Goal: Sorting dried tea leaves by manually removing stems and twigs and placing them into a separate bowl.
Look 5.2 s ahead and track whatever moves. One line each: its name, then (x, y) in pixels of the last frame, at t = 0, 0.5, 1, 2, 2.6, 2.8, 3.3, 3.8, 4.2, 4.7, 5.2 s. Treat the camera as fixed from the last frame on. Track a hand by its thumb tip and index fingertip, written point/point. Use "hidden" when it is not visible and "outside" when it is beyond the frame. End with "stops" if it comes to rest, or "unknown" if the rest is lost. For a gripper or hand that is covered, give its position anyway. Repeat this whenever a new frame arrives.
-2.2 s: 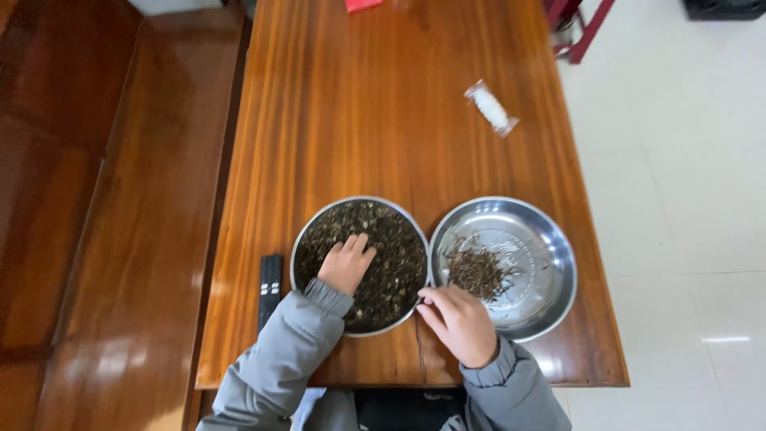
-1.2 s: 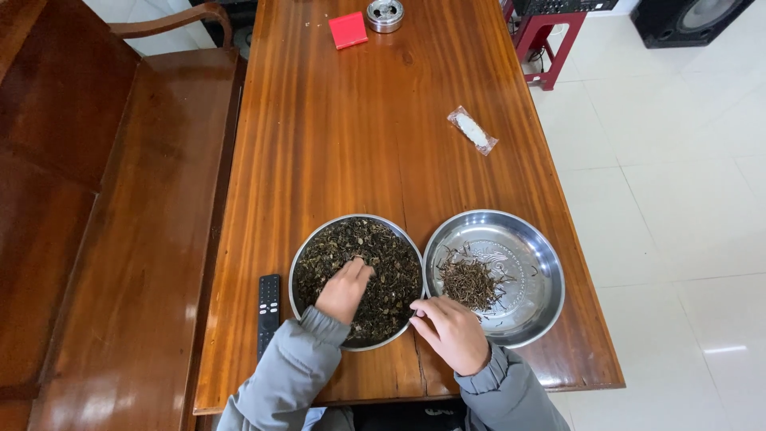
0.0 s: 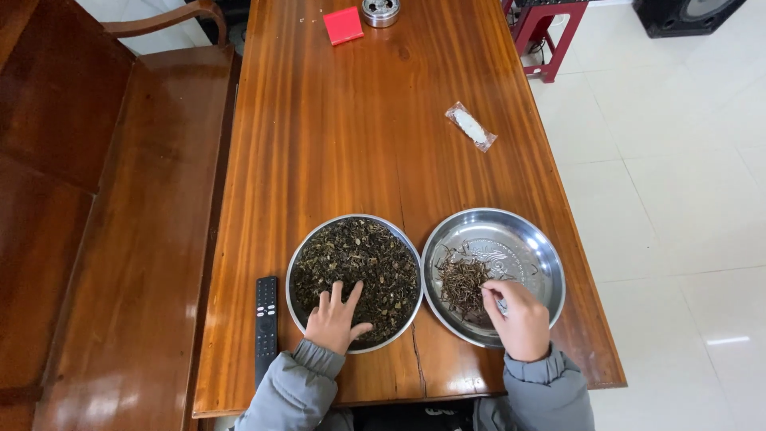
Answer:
left hand: (372, 325)/(358, 282) (359, 307)/(358, 284) (339, 288)/(359, 271) (377, 318)/(375, 277) (356, 297)/(363, 281) (370, 269)/(366, 260) (347, 274)/(337, 274) (344, 310)/(344, 298) (341, 297)/(344, 297) (344, 294)/(346, 298) (345, 299)/(351, 292)
right hand: (484, 291)/(486, 285) (487, 293)/(491, 289) (484, 295)/(488, 291) (475, 298)/(479, 294) (473, 298)/(478, 294) (473, 297)/(478, 295) (472, 296)/(476, 295) (471, 295)/(474, 294) (467, 298)/(470, 295) (461, 306)/(465, 299) (456, 305)/(460, 298)

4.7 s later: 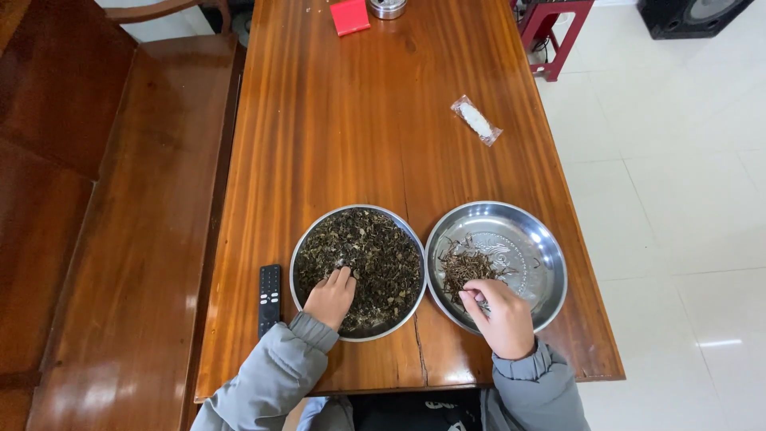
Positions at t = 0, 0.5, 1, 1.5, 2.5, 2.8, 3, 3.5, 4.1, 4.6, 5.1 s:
thin brown tea stem: hidden hidden (364, 284) (402, 303) (454, 291) (485, 282) hidden hidden hidden hidden hidden
left hand: (346, 283)/(348, 287) (348, 288)/(353, 281) (367, 286)/(357, 289) (399, 299)/(394, 303) (374, 294)/(369, 297) (362, 289)/(356, 286) (369, 295)/(363, 270) (366, 296)/(360, 273) (358, 283)/(356, 279) (350, 277)/(335, 275) (358, 297)/(353, 296)
right hand: (463, 294)/(468, 288) (458, 294)/(462, 287) (439, 300)/(443, 293) (401, 310)/(408, 301) (453, 291)/(454, 290) (483, 287)/(488, 291) (479, 288)/(490, 301) (470, 288)/(476, 293) (471, 292)/(476, 291) (471, 292)/(477, 294) (464, 293)/(471, 295)

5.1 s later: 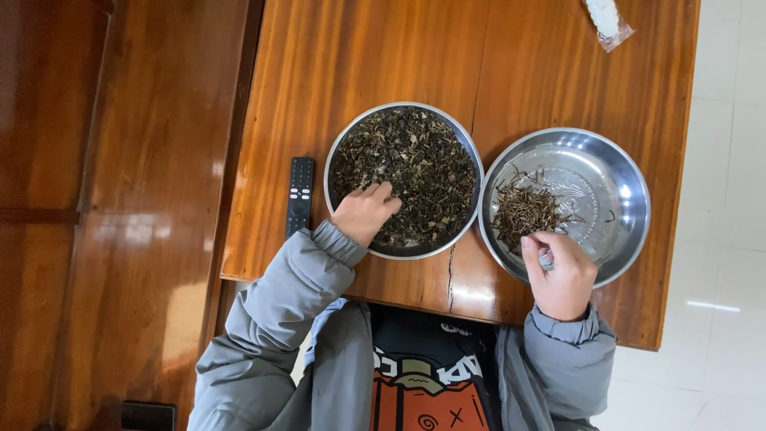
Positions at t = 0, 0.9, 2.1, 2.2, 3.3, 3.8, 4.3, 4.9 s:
thin brown tea stem: hidden (413, 199) (494, 229) (527, 226) hidden hidden hidden hidden
left hand: (397, 209)/(392, 207) (410, 204)/(412, 207) (442, 227)/(431, 227) (430, 223)/(419, 216) (386, 217)/(387, 178) (396, 170)/(403, 153) (416, 171)/(413, 159) (409, 161)/(414, 156)
right hand: (526, 234)/(533, 238) (472, 242)/(480, 240) (496, 236)/(502, 231) (524, 233)/(531, 226) (535, 235)/(540, 228) (534, 232)/(537, 230) (530, 231)/(533, 228) (530, 239)/(533, 232)

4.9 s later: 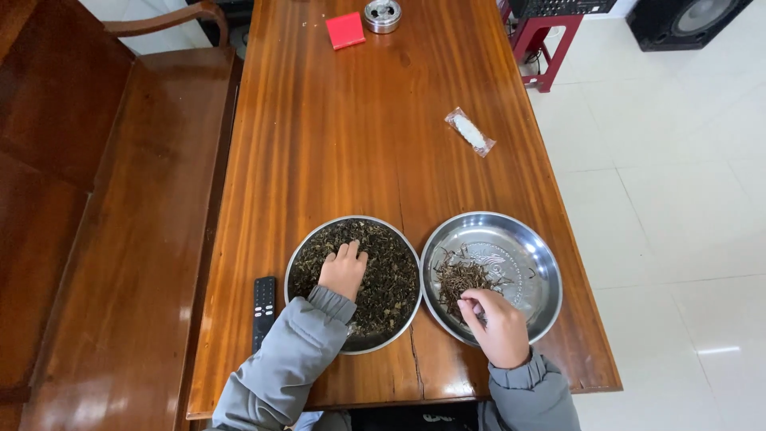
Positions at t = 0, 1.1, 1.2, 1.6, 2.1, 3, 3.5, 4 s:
thin brown tea stem: hidden (404, 299) (413, 307) (415, 310) (486, 290) hidden hidden hidden
left hand: (357, 263)/(361, 257) (393, 307)/(401, 303) (403, 311)/(405, 313) (416, 312)/(408, 310) (361, 316)/(349, 285) (339, 272)/(334, 268) (347, 275)/(347, 275) (344, 273)/(346, 281)
right hand: (462, 303)/(464, 297) (417, 310)/(423, 304) (416, 310)/(421, 304) (419, 310)/(423, 311) (485, 295)/(491, 296) (472, 297)/(479, 297) (469, 299)/(475, 298) (461, 303)/(466, 296)

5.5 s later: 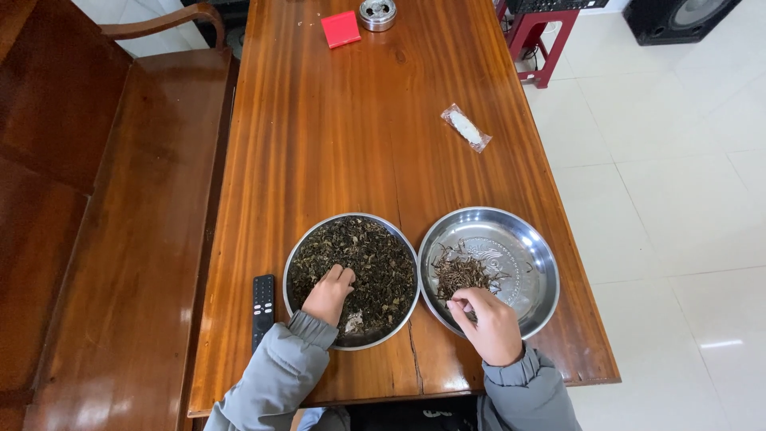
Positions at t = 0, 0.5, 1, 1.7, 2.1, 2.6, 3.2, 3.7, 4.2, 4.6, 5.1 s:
thin brown tea stem: hidden (351, 285) (422, 307) (446, 301) (463, 292) hidden hidden hidden hidden hidden hidden
left hand: (347, 287)/(348, 284) (347, 287)/(345, 289) (411, 310)/(416, 300) (401, 310)/(379, 281) (350, 320)/(343, 281) (344, 301)/(344, 290) (356, 282)/(351, 278) (355, 275)/(351, 273) (345, 272)/(351, 261) (335, 264)/(335, 258) (358, 265)/(357, 268)
right hand: (452, 303)/(456, 299) (450, 303)/(454, 300) (426, 314)/(432, 307) (449, 305)/(452, 300) (464, 298)/(467, 288) (462, 299)/(465, 292) (461, 300)/(464, 292) stops

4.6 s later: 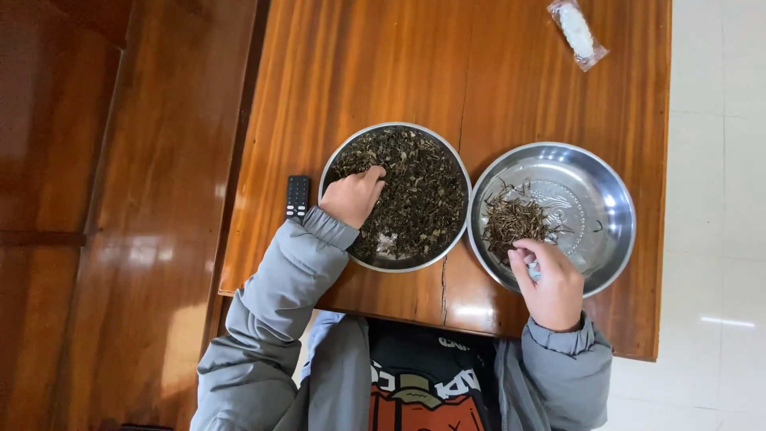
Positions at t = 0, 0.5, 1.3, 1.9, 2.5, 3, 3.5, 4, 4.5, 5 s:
thin brown tea stem: hidden hidden hidden (408, 210) (455, 255) (460, 260) (508, 247) hidden hidden hidden
left hand: (379, 180)/(379, 173) (403, 186)/(402, 189) (391, 198)/(397, 197) (410, 214)/(406, 209) (451, 246)/(450, 253) (457, 262)/(453, 256) (418, 239)/(404, 215) (384, 226)/(381, 212) (386, 209)/(383, 205) (389, 210)/(383, 209)
right hand: (513, 250)/(517, 246) (511, 250)/(514, 245) (512, 254)/(518, 247) (493, 255)/(496, 246) (460, 256)/(465, 258) (463, 263)/(462, 259) (505, 250)/(510, 247) (538, 247)/(546, 249) (527, 244)/(534, 245) (522, 246)/(529, 245)

